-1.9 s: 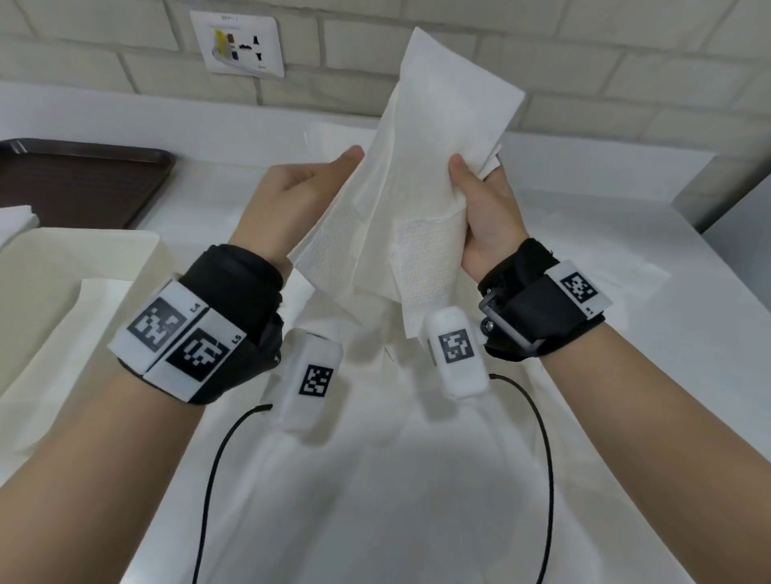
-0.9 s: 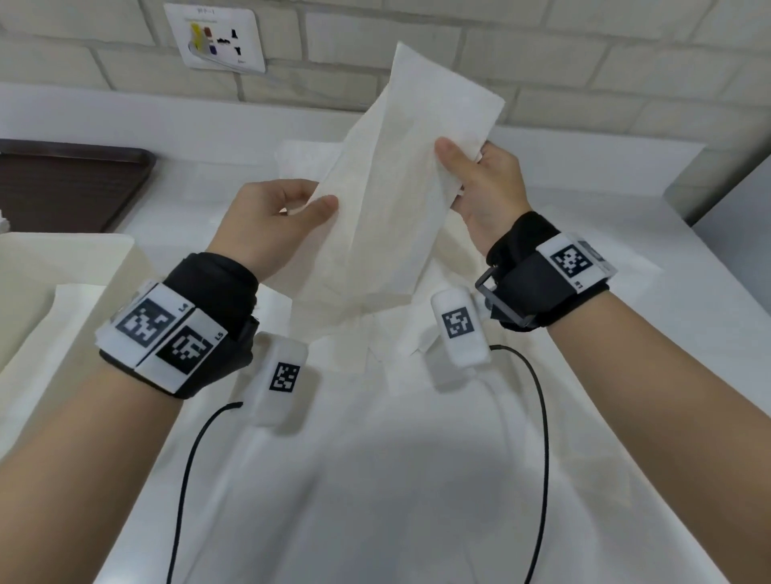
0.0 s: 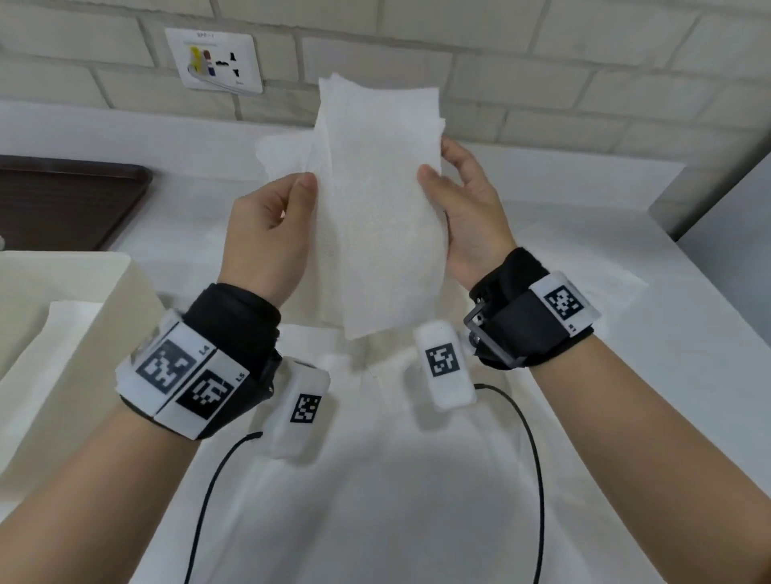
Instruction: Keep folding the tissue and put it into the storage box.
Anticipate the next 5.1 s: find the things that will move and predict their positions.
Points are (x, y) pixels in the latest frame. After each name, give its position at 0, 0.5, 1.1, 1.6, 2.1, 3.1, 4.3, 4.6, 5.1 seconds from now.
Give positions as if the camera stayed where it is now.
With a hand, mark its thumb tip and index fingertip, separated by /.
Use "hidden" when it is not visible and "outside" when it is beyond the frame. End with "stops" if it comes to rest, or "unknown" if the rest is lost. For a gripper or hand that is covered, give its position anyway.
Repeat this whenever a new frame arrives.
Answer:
stack of white tissues: (379, 207) (380, 205) (376, 207) (346, 197) (318, 241) (219, 299) (224, 369) (226, 376) (248, 332)
left hand: (310, 173)/(337, 204) (321, 186)/(346, 189) (310, 177)/(339, 183) (339, 165)/(331, 143) (308, 248)/(283, 215) (212, 336)/(161, 278) (218, 362)/(175, 331) (202, 370)/(182, 351) (212, 330)/(188, 307)
right hand: (415, 172)/(423, 146) (450, 181)/(450, 190) (430, 188)/(452, 174) (362, 176)/(389, 150) (333, 243)/(345, 206) (246, 319)/(250, 290) (282, 327)/(241, 313) (292, 351)/(251, 341) (256, 301)/(250, 284)

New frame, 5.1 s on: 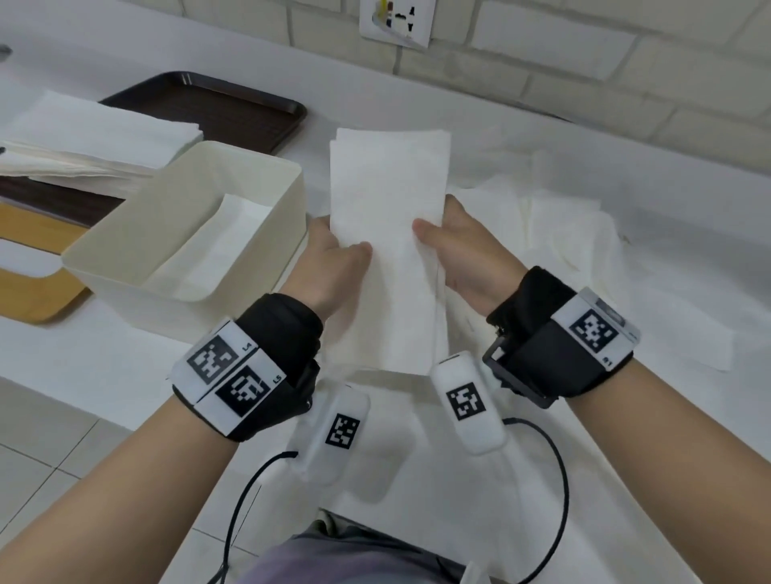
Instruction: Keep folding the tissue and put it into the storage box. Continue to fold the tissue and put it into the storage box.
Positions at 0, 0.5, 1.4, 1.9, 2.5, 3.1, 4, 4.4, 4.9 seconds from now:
stack of white tissues: (389, 250) (373, 230) (374, 210) (358, 282) (211, 157) (225, 248) stops
stack of white tissues: hidden hidden hidden hidden hidden hidden hidden (386, 262) (412, 153)
left hand: (365, 238)/(342, 217) (337, 214)/(334, 207) (356, 226)/(334, 184) (346, 282)/(339, 248) (157, 192)/(174, 176) (160, 276)/(196, 271) (207, 188)/(212, 201) (387, 271)/(382, 275) (407, 229)/(364, 218)
right hand: (409, 222)/(403, 208) (385, 209)/(397, 191) (402, 204)/(408, 191) (394, 200)/(375, 178) (290, 85)/(264, 55) (266, 203)/(268, 207) (318, 183)/(320, 186) (403, 311)/(399, 291) (448, 200)/(456, 198)

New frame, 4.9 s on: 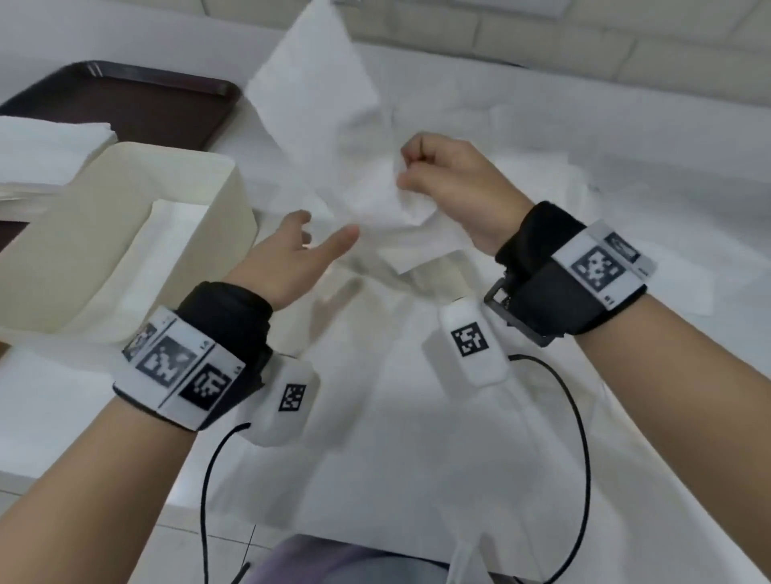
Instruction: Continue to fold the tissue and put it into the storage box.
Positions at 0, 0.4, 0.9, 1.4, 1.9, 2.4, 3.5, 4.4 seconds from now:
stack of white tissues: (341, 132) (363, 218) (359, 280) (352, 251) (432, 235) (361, 272) (396, 235) (356, 158)
left hand: (357, 219)/(312, 210) (347, 207)/(346, 200) (354, 233)/(340, 237) (333, 226)/(284, 132) (382, 156)/(400, 208) (326, 233)/(324, 208) (358, 224)/(375, 193) (355, 190)/(320, 141)
right hand: (397, 179)/(403, 178) (430, 218)/(432, 216) (462, 244)/(474, 243) (532, 159)/(526, 150) (462, 181)/(450, 211) (451, 228)/(473, 210) (430, 170)/(420, 183) (399, 170)/(403, 144)

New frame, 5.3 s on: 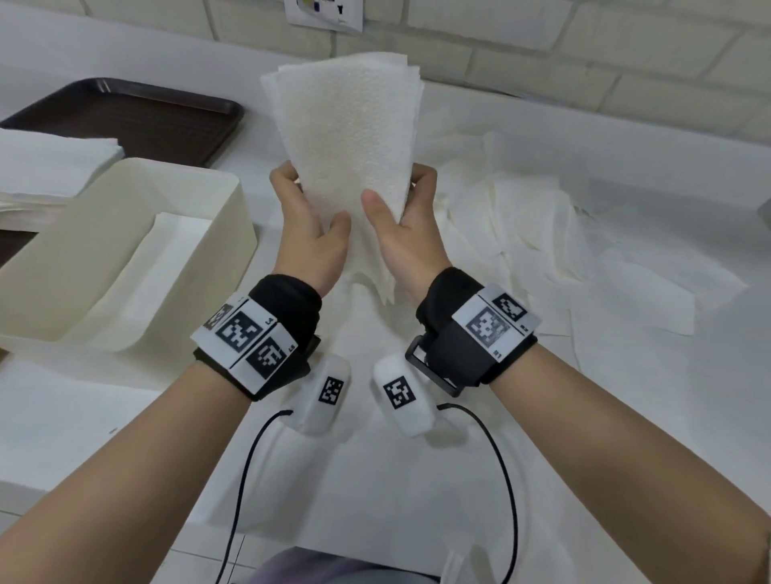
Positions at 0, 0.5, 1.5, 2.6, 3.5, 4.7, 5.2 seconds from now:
stack of white tissues: (352, 169) (359, 201) (354, 216) (346, 221) (223, 257) (172, 274) (167, 277)
left hand: (339, 210)/(312, 170) (341, 218)/(317, 172) (315, 198)/(268, 122) (318, 230)/(315, 231) (200, 261)/(152, 173) (99, 334)/(135, 292) (108, 329)/(128, 299)
right hand: (368, 192)/(390, 174) (381, 208)/(392, 184) (399, 194)/(373, 173) (375, 216)/(373, 193) (265, 177)/(237, 152) (216, 234)/(228, 233) (203, 228)/(206, 222)

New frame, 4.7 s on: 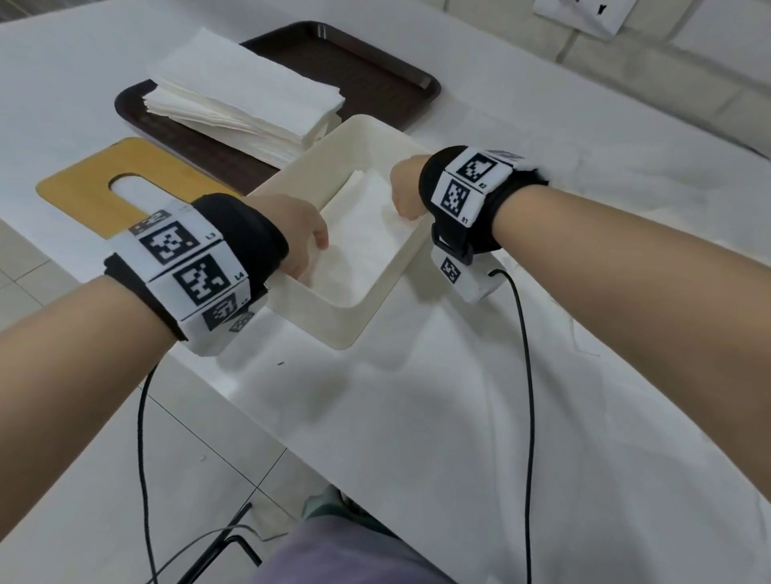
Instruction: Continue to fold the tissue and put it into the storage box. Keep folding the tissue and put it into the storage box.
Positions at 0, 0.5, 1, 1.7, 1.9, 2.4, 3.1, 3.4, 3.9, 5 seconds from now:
stack of white tissues: (359, 235) (355, 236) (380, 220) stops
stack of white tissues: hidden hidden hidden hidden (656, 376) (741, 363) (609, 310) (619, 332) (621, 327) (724, 327)
left hand: (292, 271)/(322, 240) (301, 269)/(317, 246) (351, 251)/(350, 253) (600, 341)/(592, 337) (614, 372)/(605, 355) (709, 349)/(692, 332) (600, 277)/(614, 260) (605, 289)/(638, 214) (598, 286)/(648, 258) outside
right hand: (404, 209)/(411, 210) (396, 199)/(394, 193) (390, 181)/(366, 188) (627, 426)/(631, 389) (634, 435)/(633, 409) (762, 338)/outside outside (765, 374)/outside outside outside

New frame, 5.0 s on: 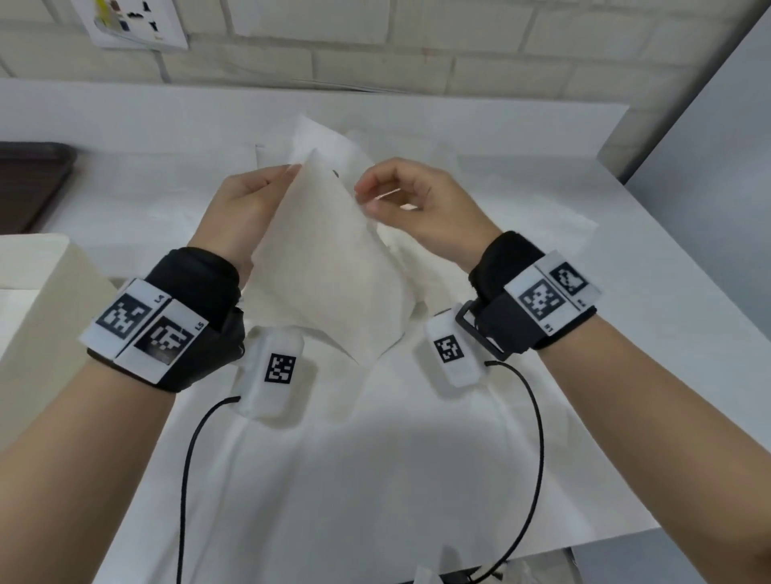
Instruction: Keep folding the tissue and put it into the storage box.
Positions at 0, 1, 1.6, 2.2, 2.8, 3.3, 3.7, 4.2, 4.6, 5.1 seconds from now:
stack of white tissues: (328, 253) (324, 240) (331, 279) (308, 267) (274, 218) (333, 255) (298, 272) (301, 289) (283, 269) (325, 271)
left hand: (306, 163)/(338, 182) (294, 177)/(309, 212) (300, 243)/(302, 192) (292, 248)/(306, 215) (269, 174)/(283, 164) (323, 204)/(327, 225) (267, 244)/(272, 221) (272, 257)/(238, 193) (240, 255)/(270, 215) (304, 201)/(329, 223)
right hand: (365, 205)/(359, 193) (360, 199)/(381, 221) (419, 252)/(458, 204) (464, 167)/(453, 161) (406, 85)/(409, 92) (342, 144)/(357, 146) (402, 289)/(429, 251) (415, 235)/(410, 241) (422, 131)/(408, 140) (302, 159)/(316, 162)

